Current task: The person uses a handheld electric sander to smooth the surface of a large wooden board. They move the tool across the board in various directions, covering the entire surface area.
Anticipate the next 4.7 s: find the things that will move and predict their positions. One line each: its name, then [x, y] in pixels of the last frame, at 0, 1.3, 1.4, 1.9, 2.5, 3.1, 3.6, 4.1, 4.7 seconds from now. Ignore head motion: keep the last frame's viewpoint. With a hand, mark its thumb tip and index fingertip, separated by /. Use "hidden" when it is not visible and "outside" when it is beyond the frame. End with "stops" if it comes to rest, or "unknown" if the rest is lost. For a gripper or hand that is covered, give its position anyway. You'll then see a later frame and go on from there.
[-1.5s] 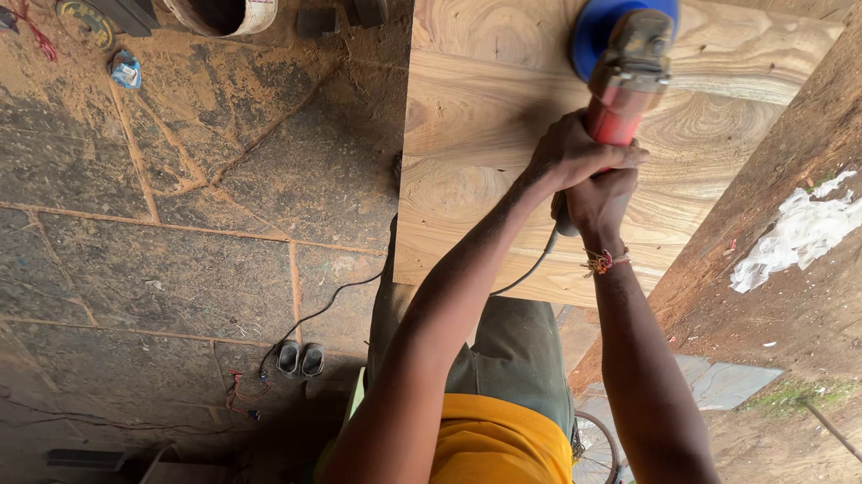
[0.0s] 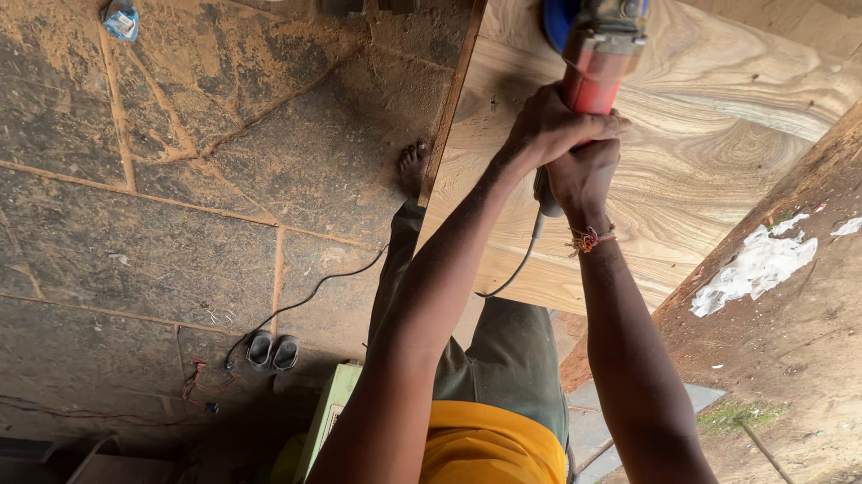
red electric sander with blue disc: [601, 48] [745, 173] [740, 179] [611, 149] [792, 145] [709, 101] [740, 205] [597, 120] [530, 224]
left hand: [626, 125]/[605, 115] [729, 243]/[702, 218] [731, 253]/[701, 230] [647, 222]/[630, 208] [782, 217]/[748, 197] [711, 181]/[698, 169] [707, 270]/[687, 243] [601, 197]/[592, 179] [554, 292]/[545, 279]
right hand: [546, 124]/[574, 119] [669, 220]/[682, 218] [662, 227]/[675, 224] [581, 228]/[604, 206] [721, 191]/[733, 190] [655, 179]/[678, 171] [672, 243]/[676, 242] [540, 199]/[567, 183] [501, 288]/[525, 270]

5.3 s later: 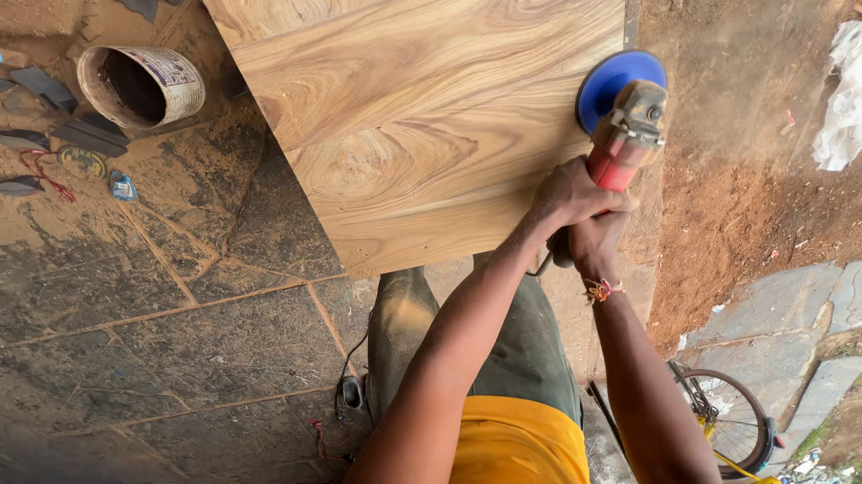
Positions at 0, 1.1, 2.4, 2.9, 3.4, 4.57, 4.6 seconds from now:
red electric sander with blue disc: [626, 129] [510, 155] [366, 206] [489, 161] [566, 152] [407, 237] [408, 232]
left hand: [624, 204]/[602, 183] [553, 214]/[544, 210] [414, 252]/[409, 244] [529, 221]/[521, 210] [581, 222]/[556, 196] [464, 295]/[458, 274] [467, 292]/[462, 271]
right hand: [568, 198]/[589, 191] [504, 230]/[522, 206] [375, 271]/[394, 241] [474, 231]/[498, 208] [524, 215]/[542, 208] [424, 311]/[433, 274] [428, 306]/[436, 270]

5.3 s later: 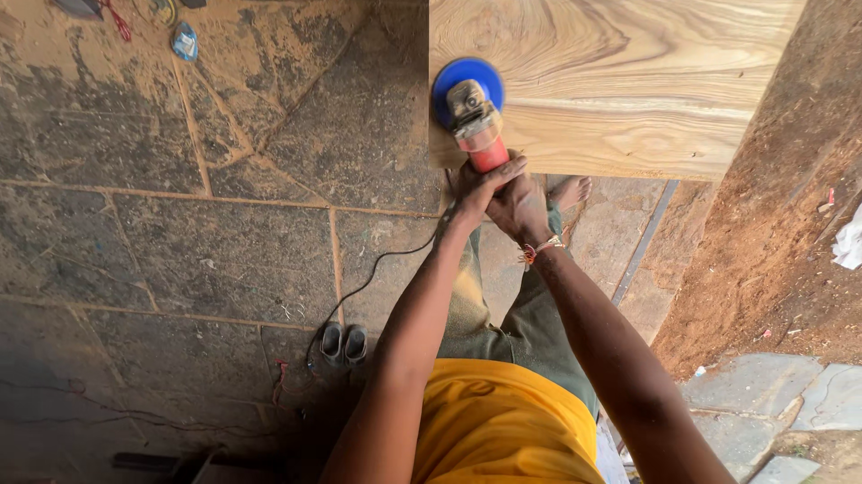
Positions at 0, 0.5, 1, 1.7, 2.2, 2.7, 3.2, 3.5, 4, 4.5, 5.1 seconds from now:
red electric sander with blue disc: [475, 120] [556, 132] [490, 124] [470, 102] [625, 151] [708, 172] [617, 155] [708, 187] [662, 166] [651, 168] [566, 177]
left hand: [519, 165]/[514, 157] [568, 198]/[553, 178] [526, 183]/[521, 177] [511, 154]/[506, 149] [643, 222]/[625, 211] [697, 240]/[674, 220] [628, 219]/[615, 209] [690, 252]/[670, 232] [650, 234]/[631, 218] [640, 236]/[620, 220] [599, 235]/[589, 216]
right hand: [483, 187]/[498, 165] [516, 198]/[540, 186] [483, 190]/[502, 171] [466, 175]/[487, 157] [579, 209]/[606, 195] [646, 211]/[660, 211] [587, 221]/[610, 201] [643, 221]/[659, 219] [602, 211]/[613, 216] [594, 215]/[605, 215] [559, 252]/[580, 218]

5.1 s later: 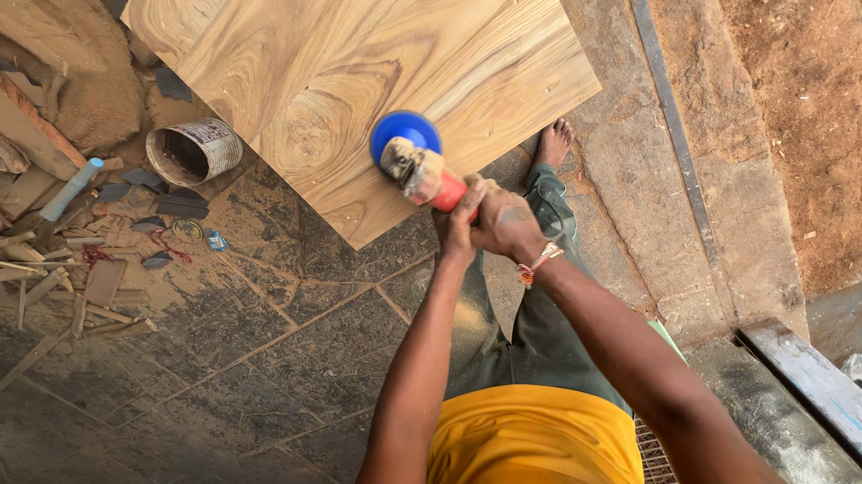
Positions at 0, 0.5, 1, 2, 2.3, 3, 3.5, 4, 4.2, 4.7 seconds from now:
red electric sander with blue disc: [418, 167] [547, 77] [583, 116] [576, 110] [446, 110] [574, 89] [422, 28] [537, 63] [572, 65] [466, 84]
left hand: [484, 189]/[475, 176] [596, 137]/[586, 127] [600, 187]/[584, 165] [602, 178]/[580, 151] [504, 160]/[496, 152] [597, 163]/[585, 152] [474, 80]/[468, 81] [571, 136]/[560, 129] [596, 146]/[579, 137] [501, 149]/[492, 137]
right hand: [468, 226]/[469, 183] [531, 155]/[555, 130] [535, 181]/[564, 166] [537, 177]/[561, 169] [462, 192]/[484, 155] [535, 165]/[562, 153] [445, 114]/[465, 114] [511, 141]/[540, 123] [534, 143]/[554, 136] [452, 164]/[478, 145]

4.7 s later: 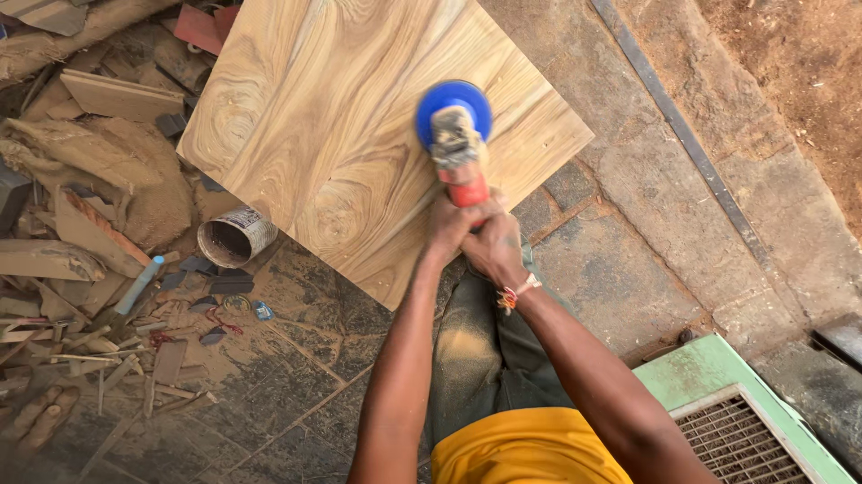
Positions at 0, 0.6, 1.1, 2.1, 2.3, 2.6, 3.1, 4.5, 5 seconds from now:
red electric sander with blue disc: [458, 145] [534, 132] [589, 207] [553, 224] [579, 202] [573, 202] [545, 231] [440, 264] [505, 222]
left hand: [498, 200]/[489, 188] [577, 194]/[567, 187] [615, 274]/[602, 258] [610, 266]/[601, 256] [621, 264]/[608, 252] [619, 261]/[607, 247] [588, 283]/[576, 265] [481, 305]/[477, 291] [555, 266]/[553, 250]
right hand: [454, 218]/[477, 196] [512, 202]/[539, 185] [560, 271]/[582, 258] [562, 284]/[580, 263] [566, 274]/[585, 252] [564, 273]/[583, 250] [536, 296]/[557, 276] [447, 326]/[460, 301] [520, 284]/[537, 258]

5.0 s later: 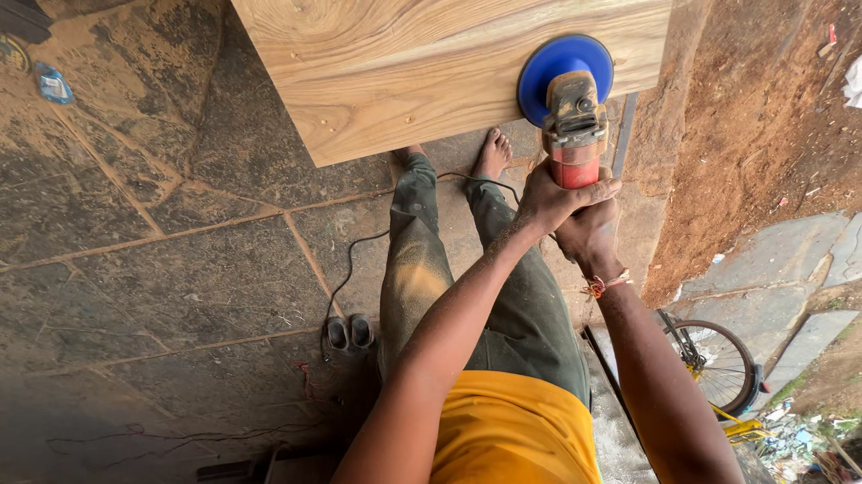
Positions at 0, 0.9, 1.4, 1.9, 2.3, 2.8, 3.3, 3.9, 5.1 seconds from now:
red electric sander with blue disc: [571, 118] [371, 155] [478, 123] [387, 143] [527, 89] [367, 131] [561, 106] [455, 102] [491, 95]
left hand: [614, 188]/[598, 174] [437, 189]/[434, 179] [524, 191]/[518, 180] [481, 198]/[482, 188] [560, 170]/[545, 146] [421, 172]/[426, 163] [567, 190]/[546, 155] [506, 166]/[503, 152] [535, 166]/[527, 151]
right hand: [544, 194]/[574, 175] [412, 217]/[425, 182] [487, 202]/[506, 180] [429, 214]/[436, 186] [512, 179]/[535, 159] [416, 196]/[428, 174] [516, 186]/[531, 166] [454, 187]/[476, 160] [486, 178]/[506, 154]

